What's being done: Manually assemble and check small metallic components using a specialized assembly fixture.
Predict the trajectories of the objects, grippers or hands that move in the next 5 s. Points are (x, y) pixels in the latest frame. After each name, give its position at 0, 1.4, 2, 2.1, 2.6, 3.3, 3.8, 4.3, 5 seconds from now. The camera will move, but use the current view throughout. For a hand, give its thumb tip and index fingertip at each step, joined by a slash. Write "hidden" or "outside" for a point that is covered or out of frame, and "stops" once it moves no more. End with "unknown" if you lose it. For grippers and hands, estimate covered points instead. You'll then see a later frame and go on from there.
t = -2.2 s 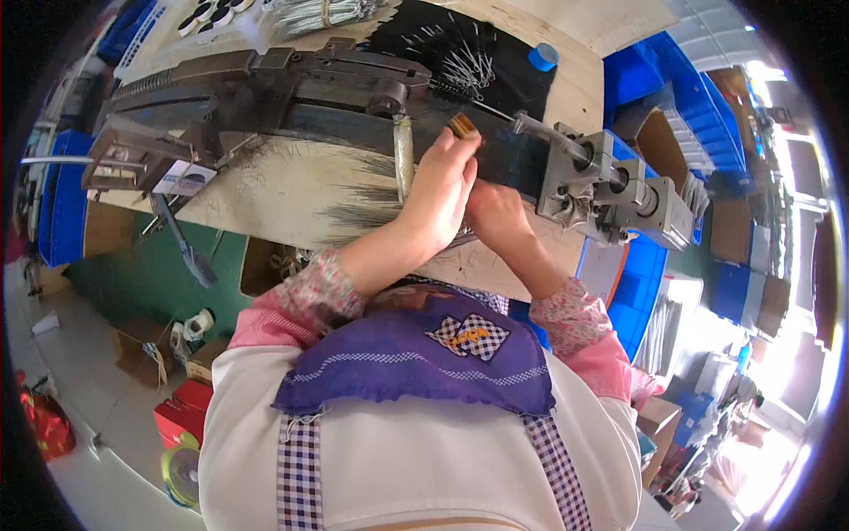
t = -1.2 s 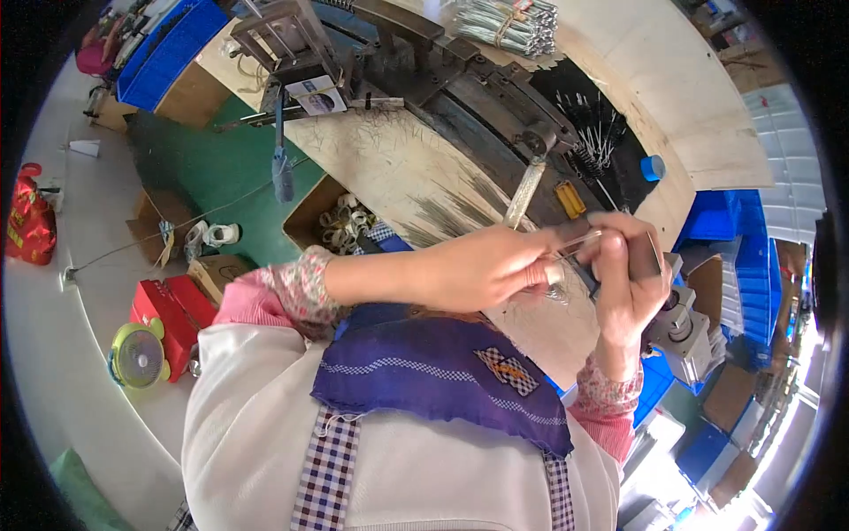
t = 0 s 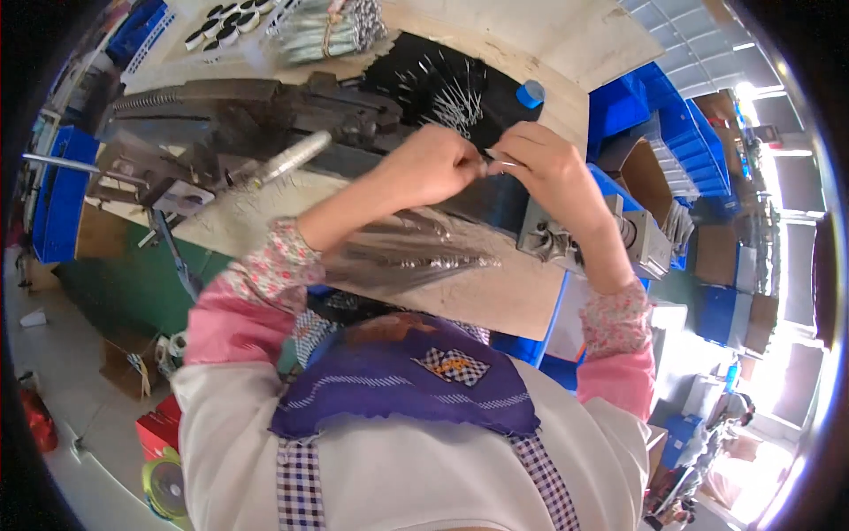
small yellow bristle holder: hidden (464, 165) (571, 189) (536, 134) (441, 134) (441, 132) (434, 136) (429, 118) (431, 114)
thin flat metal plate: (504, 163) hidden (611, 190) (580, 129) (466, 115) (499, 94) (437, 122) (419, 139) (424, 132)
left hand: (479, 173)/(469, 170) (238, 167)/(259, 173) (459, 145)/(459, 167) (465, 144)/(465, 165) (439, 136)/(449, 155) (383, 106)/(456, 121) (380, 127)/(445, 132) (379, 115)/(446, 123) (359, 123)/(434, 132)
right hand: (497, 164)/(502, 153) (471, 158)/(478, 153) (593, 180)/(588, 174) (561, 123)/(555, 114) (454, 132)/(446, 130) (511, 127)/(493, 94) (458, 130)/(451, 120) (447, 144)/(432, 135) (458, 139)/(447, 127)

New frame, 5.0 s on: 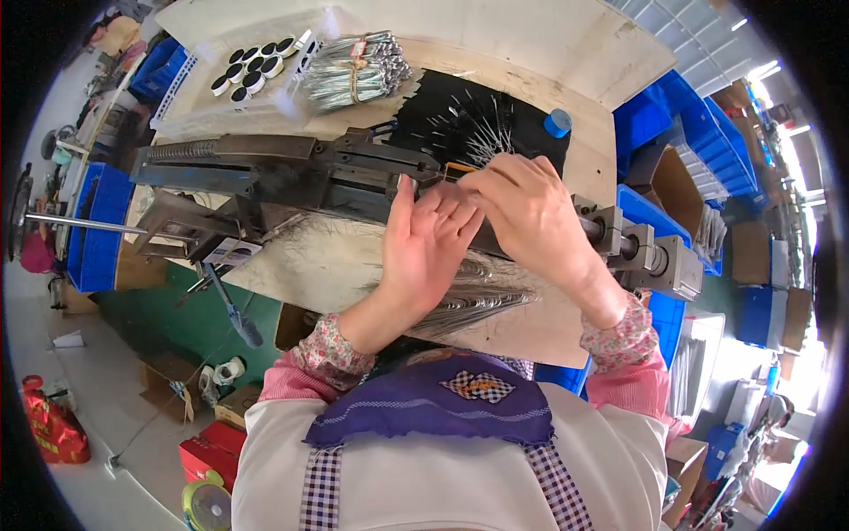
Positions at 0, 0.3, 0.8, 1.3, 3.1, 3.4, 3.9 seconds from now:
small yellow bristle holder: (459, 170) (464, 183) (465, 193) (475, 229) stops
thin flat metal plate: (455, 190) (487, 163) (479, 185) hidden hidden (499, 194) (465, 168)
silver clamp lever handle: (424, 250) (424, 250) (424, 250) (424, 250) (424, 250) (424, 250) (370, 215)
looped wire brush stem: hidden hidden hidden hidden (526, 216) (481, 185) hidden
left hand: (393, 183)/(464, 187) (401, 181)/(468, 184) (440, 175)/(462, 183) (402, 315)/(429, 265) (521, 230)/(515, 239) (459, 192)/(470, 184) (347, 168)/(406, 187)
right hand: (487, 194)/(476, 183) (504, 177)/(503, 161) (505, 220)/(500, 204) (490, 291)/(490, 283) (524, 148)/(524, 143) (498, 194)/(499, 185) (451, 178)/(453, 169)

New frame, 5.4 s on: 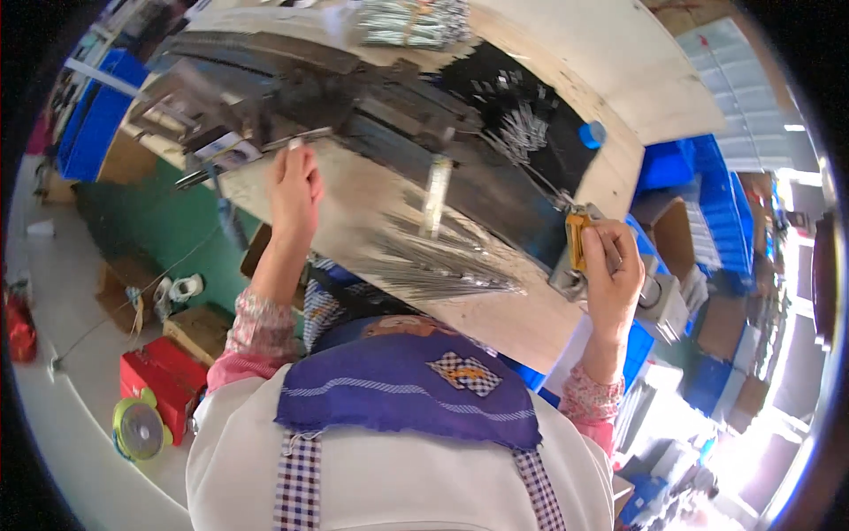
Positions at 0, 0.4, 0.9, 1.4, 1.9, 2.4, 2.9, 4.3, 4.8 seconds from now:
small yellow bristle holder: (577, 242) (599, 209) (547, 142) (513, 154) (490, 142) (499, 152) (505, 153) (494, 203) (494, 203)
thin flat metal plate: (612, 252) (646, 218) (598, 169) (548, 128) (507, 155) (506, 142) (515, 139) hidden hidden
blue-gripped cutter lever: (231, 224) (231, 224) (231, 224) (231, 224) (231, 224) (231, 224) (231, 224) (231, 224) (196, 214)
left hand: (311, 143)/(329, 152) (540, 189)/(533, 212) (512, 158)/(515, 177) (497, 151)/(506, 178) (451, 120)/(517, 148) (443, 121)/(513, 149) (454, 115)/(519, 149) (327, 244)/(318, 192) (222, 226)/(180, 211)
right hand: (588, 233)/(593, 236) (619, 200)/(620, 191) (561, 143)/(555, 128) (526, 147)/(516, 143) (544, 177)/(532, 136) (530, 161)/(523, 146) (536, 161)/(529, 146) (479, 261)/(484, 255) (570, 259)/(573, 255)

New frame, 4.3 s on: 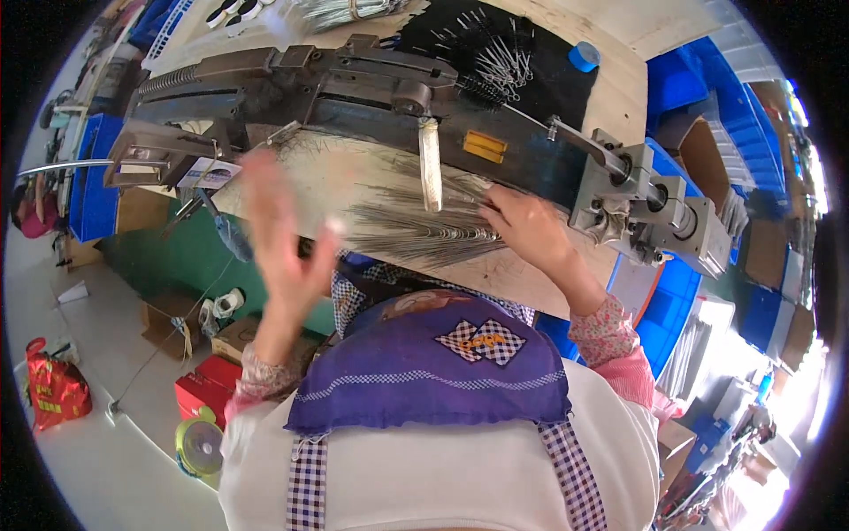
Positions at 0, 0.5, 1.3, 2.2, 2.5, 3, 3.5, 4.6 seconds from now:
small yellow bristle holder: (484, 146) (484, 146) (484, 146) (484, 146) (484, 146) (484, 146) (494, 132) (555, 70)
thin flat metal plate: hidden hidden hidden (515, 109) (473, 80) (450, 86) hidden (608, 72)
silver clamp lever handle: (430, 165) (430, 165) (430, 165) (430, 165) (324, 140) (397, 149) (411, 154) (411, 154)
blue-gripped cutter lever: (232, 236) (197, 239) (214, 259) stops
looped wire brush stem: hidden (553, 193) (427, 73) (500, 93) (499, 94) stops
left hand: (313, 234)/(285, 186) (225, 242)/(182, 242) (464, 133)/(477, 171) (466, 102)/(465, 103) (399, 121)/(415, 127) (441, 154)/(433, 155) (259, 143)/(279, 148) (517, 107)/(522, 131)
right hand: (488, 212)/(493, 204) (583, 190)/(585, 184) (545, 121)/(530, 95) (515, 115)/(518, 101) (454, 85)/(459, 70) (445, 90)/(450, 80) (501, 127)/(508, 116) (580, 64)/(569, 44)

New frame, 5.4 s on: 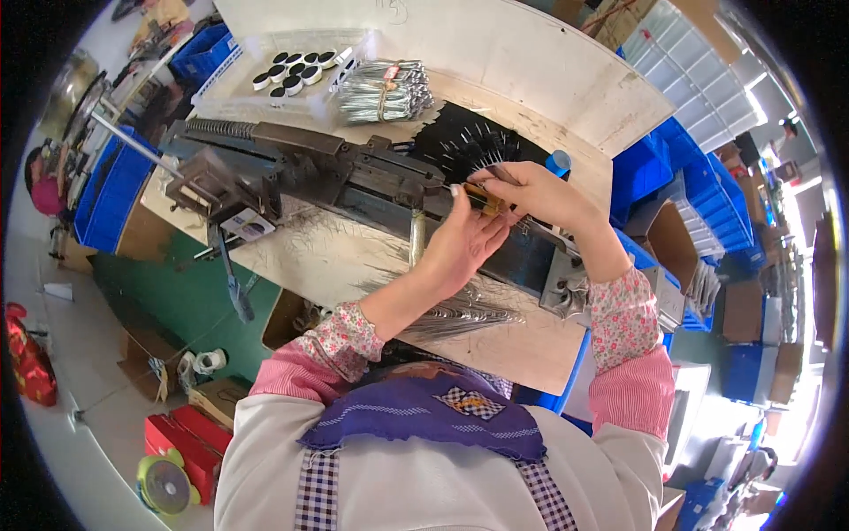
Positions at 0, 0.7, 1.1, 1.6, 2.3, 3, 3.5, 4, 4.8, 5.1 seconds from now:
small yellow bristle holder: (483, 199) (462, 197) (467, 193) (458, 191) (484, 227) stops
thin flat metal plate: (504, 174) (465, 185) (477, 183) (473, 183) hidden hidden (588, 311) hidden hidden (494, 190)
blue-gripped cutter lever: (240, 299) (240, 299) (240, 299) (240, 299) (240, 299) (217, 292) (243, 295) stops
looped wire brush stem: hidden hidden hidden hidden hidden hidden (527, 274) (449, 252) (504, 231) (465, 186)
left hand: (455, 181)/(501, 199) (410, 181)/(471, 193) (414, 177)/(475, 193) (406, 175)/(452, 201) (470, 237)/(480, 231) (228, 289)/(191, 278) (504, 339)/(514, 248) (441, 269)/(449, 281) (500, 238)/(495, 243) (442, 182)/(449, 183)
right hand: (491, 182)/(481, 180) (483, 194)/(480, 187) (494, 198)/(486, 190) (490, 205)/(492, 196) (470, 298)/(472, 289) (462, 286)/(472, 281) (539, 271)/(545, 257) (511, 238)/(503, 222) (513, 213)/(521, 203) (478, 196)/(481, 185)

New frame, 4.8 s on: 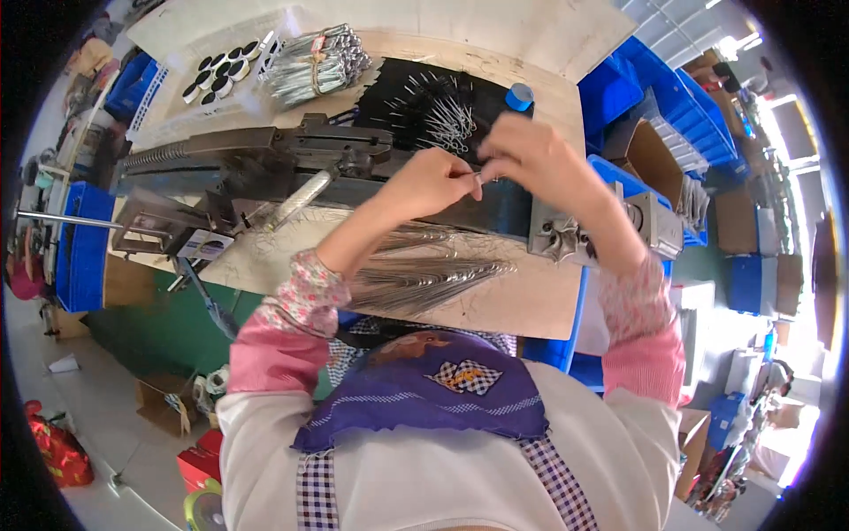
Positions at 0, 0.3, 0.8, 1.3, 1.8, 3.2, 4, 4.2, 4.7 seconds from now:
small yellow bristle holder: (453, 176) (453, 176) (460, 174) (465, 174) (523, 239) (409, 142) (414, 145) (415, 146) (427, 161)
thin flat metal plate: hidden (454, 136) (415, 140) hidden hidden (418, 154) (411, 144) (426, 133) hidden
silver clamp lever handle: (302, 196) (331, 196) (386, 197) (375, 211) (375, 211) hidden hidden hidden hidden
looped wire brush stem: (478, 177) (421, 137) (432, 144) (444, 151) stops
left hand: (474, 185)/(470, 191) (394, 140)/(401, 138) (384, 188)/(403, 191) (245, 215)/(272, 222) (460, 175)/(465, 200) (371, 145)/(437, 145) (364, 144)/(428, 138) (352, 150)/(417, 148) (397, 150)/(418, 153)
right hand: (482, 156)/(488, 143) (438, 146)/(439, 133) (405, 150)/(407, 139) (469, 169)/(478, 162) (528, 233)/(537, 226) (452, 162)/(429, 140) (436, 160)/(421, 146) (449, 147)/(453, 139) (468, 211)/(471, 191)

